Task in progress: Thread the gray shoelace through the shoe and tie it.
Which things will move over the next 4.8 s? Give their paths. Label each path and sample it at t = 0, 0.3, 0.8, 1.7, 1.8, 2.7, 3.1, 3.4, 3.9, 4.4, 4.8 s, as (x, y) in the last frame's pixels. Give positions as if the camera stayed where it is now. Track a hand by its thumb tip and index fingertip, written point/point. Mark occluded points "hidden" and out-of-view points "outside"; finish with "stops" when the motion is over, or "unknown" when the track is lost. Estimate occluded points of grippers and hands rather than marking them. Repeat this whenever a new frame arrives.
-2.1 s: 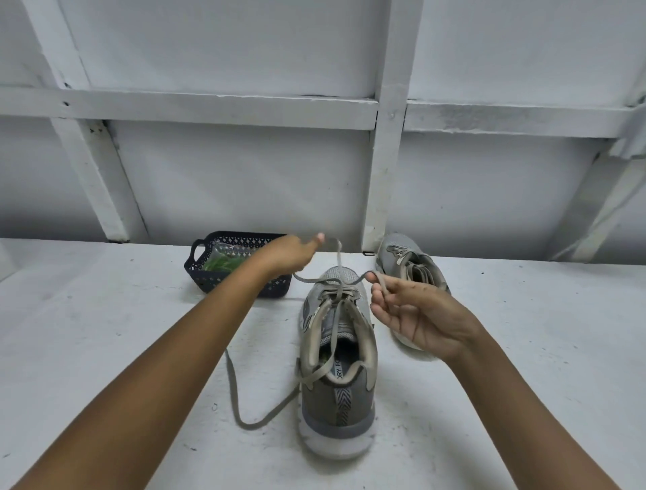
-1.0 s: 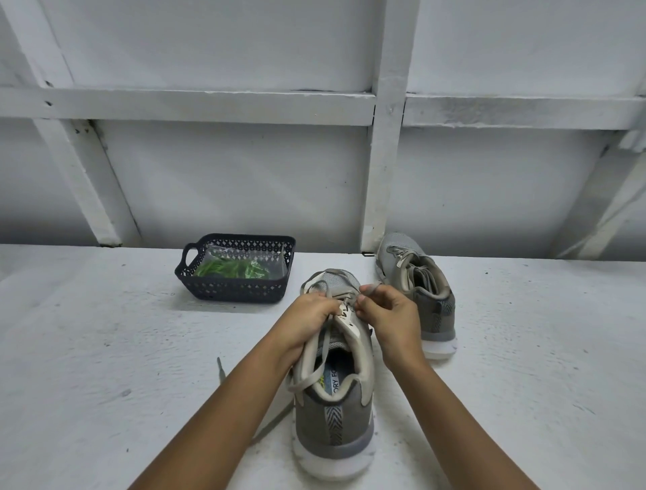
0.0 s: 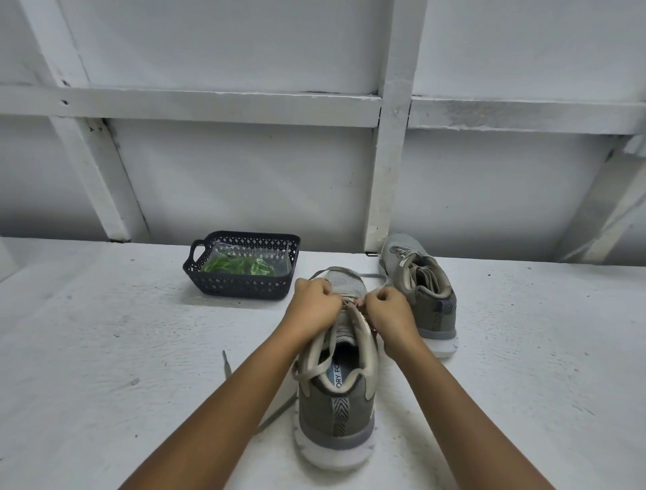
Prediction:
gray shoelace: (348, 300) (329, 302) (348, 301) (330, 306) (333, 306) (346, 300) (348, 298) (346, 299) (341, 308) (344, 305) (335, 310)
left hand: (330, 293)/(337, 302) (240, 257)/(240, 263) (334, 295)/(333, 301) (313, 300)/(310, 307) (327, 286)/(330, 296) (335, 300)/(338, 303) (340, 292)/(338, 294) (341, 293)/(336, 300) (347, 321)/(338, 337) (348, 345)/(331, 362) (338, 298)/(330, 307)
right hand: (366, 296)/(362, 300) (376, 293)/(371, 294) (381, 283)/(374, 289) (349, 301)/(358, 297) (350, 302)/(360, 299) (355, 301)/(352, 299) (362, 290)/(362, 287) (356, 297)/(353, 287) (366, 291)/(356, 289) (365, 291)/(355, 291) (335, 292)/(339, 294)

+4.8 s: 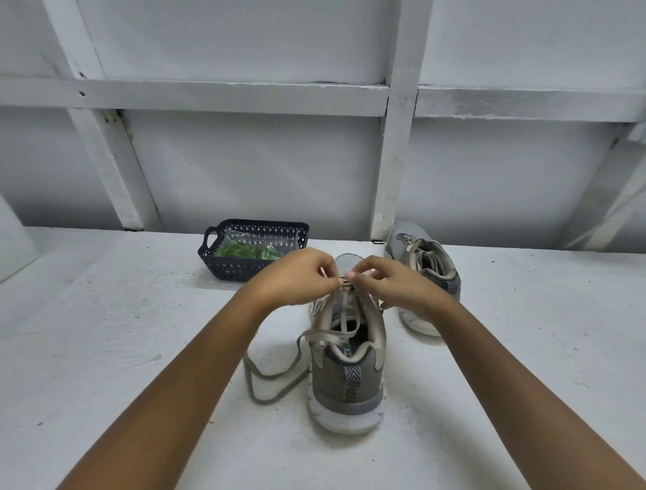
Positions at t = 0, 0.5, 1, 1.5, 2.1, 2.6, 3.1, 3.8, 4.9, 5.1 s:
gray shoelace: (345, 290) (356, 284) (342, 282) (319, 294) (334, 277) (342, 280) (331, 278) (338, 277) (349, 284) (350, 283)
left hand: (349, 279)/(341, 287) (352, 289)/(337, 280) (336, 247)/(329, 256) (333, 185)/(342, 191) (325, 246)/(336, 261) (311, 273)/(321, 267) (320, 274)/(323, 269) (335, 283)/(335, 287) (327, 298)/(333, 276) (327, 299)/(332, 277)
right hand: (345, 273)/(349, 276) (363, 286)/(360, 282) (361, 288)/(360, 284) (299, 271)/(306, 277) (368, 178)/(360, 188) (356, 242)/(355, 254) (342, 284)/(343, 290) (341, 289)/(341, 292) (400, 261)/(404, 269) (378, 253)/(375, 264)

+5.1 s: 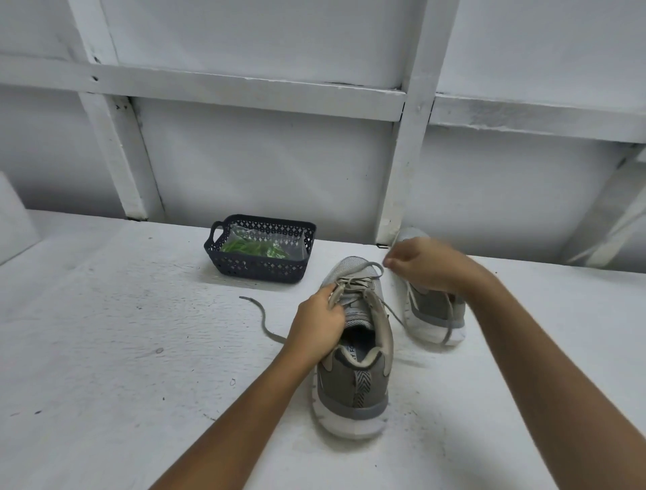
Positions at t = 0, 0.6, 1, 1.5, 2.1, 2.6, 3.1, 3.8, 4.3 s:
gray shoelace: (358, 286) (352, 288) (344, 285) (349, 294) (353, 298) (357, 277) (350, 283) (358, 283) (361, 279)
left hand: (335, 301)/(340, 279) (336, 301)/(345, 284) (335, 303)/(347, 287) (336, 303)/(347, 284) (336, 301)/(345, 282) (366, 278)/(356, 269) (340, 213)/(348, 220) (354, 246)/(348, 272) (367, 293)/(361, 304)
right hand: (388, 258)/(385, 268) (370, 290)/(372, 302) (350, 279)/(353, 279) (350, 319)/(355, 322) (360, 343)/(364, 343) (375, 218)/(370, 223) (370, 238)/(351, 253) (394, 288)/(384, 282) (385, 276)/(381, 265)

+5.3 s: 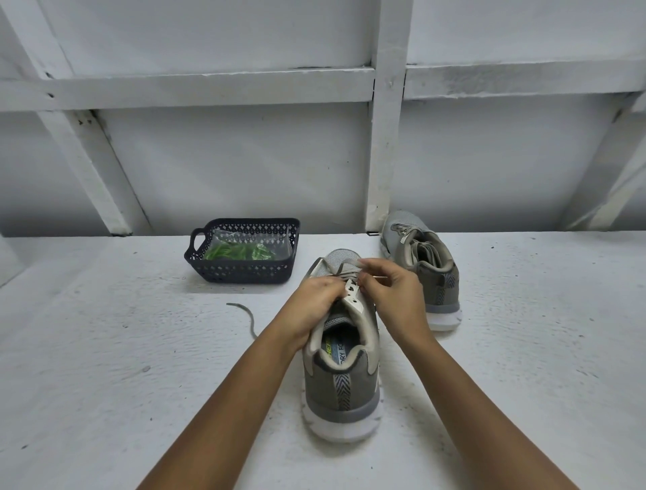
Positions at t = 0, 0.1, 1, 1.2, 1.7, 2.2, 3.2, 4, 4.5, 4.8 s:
gray shoelace: (348, 275) (347, 275) (349, 276) (336, 282) (332, 289) (353, 282) (335, 289) (349, 282) (342, 288) (342, 293)
left hand: (343, 293)/(351, 288) (347, 291)/(356, 291) (334, 270)/(335, 273) (280, 241)/(289, 245) (302, 261)/(300, 246) (342, 284)/(345, 280) (330, 281)/(326, 296) (343, 287)/(340, 300) (348, 311)/(349, 313) (339, 322)/(349, 294)
right hand: (360, 274)/(353, 261) (361, 272)/(353, 261) (358, 280)/(358, 289) (357, 280)/(362, 288) (356, 280)/(364, 286) (357, 281)/(361, 287) (360, 279)/(362, 279) (362, 284)/(359, 286) stops

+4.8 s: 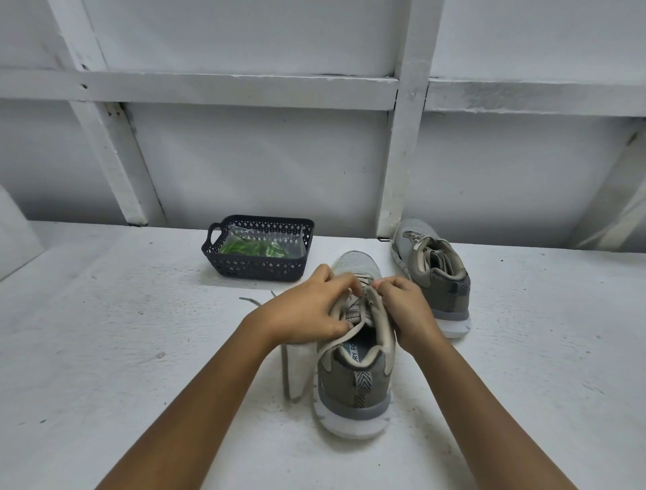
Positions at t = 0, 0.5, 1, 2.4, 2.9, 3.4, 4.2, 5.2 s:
gray shoelace: (357, 293) (347, 285) (336, 295) (342, 276) (346, 276) (347, 275) (341, 276) (338, 281)
left hand: (353, 321)/(363, 295) (332, 250)/(337, 249) (330, 183)/(345, 177) (325, 273)/(328, 269) (333, 277)/(336, 276) (339, 278)/(343, 277) (338, 298)/(345, 287) (334, 300)/(347, 296)
right hand: (375, 285)/(369, 284) (376, 275)/(372, 279) (320, 245)/(316, 268) (348, 290)/(346, 296) (351, 291)/(347, 297) (350, 290)/(346, 297) (350, 284)/(346, 289) (348, 285)/(351, 291)

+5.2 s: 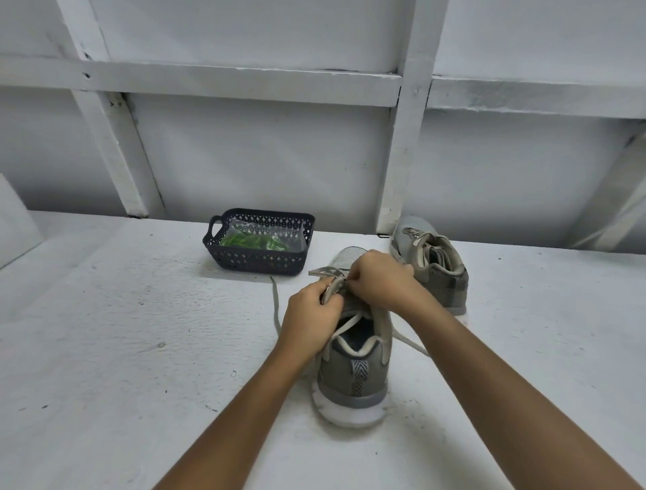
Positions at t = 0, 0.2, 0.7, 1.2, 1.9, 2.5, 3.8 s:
gray shoelace: (338, 275) (341, 276) (346, 278) (350, 284) (352, 278) (356, 277) (355, 285)
left hand: (335, 293)/(347, 289) (335, 292)/(345, 274) (337, 290)/(341, 266) (335, 291)/(341, 263) (337, 265)/(343, 275) (339, 262)/(345, 267) (353, 294)/(353, 265)
right hand: (348, 279)/(351, 285) (349, 279)/(346, 292) (349, 272)/(352, 272) (355, 308)/(351, 314) (356, 285)/(358, 297) (350, 294)/(345, 296) (358, 301)/(361, 311)

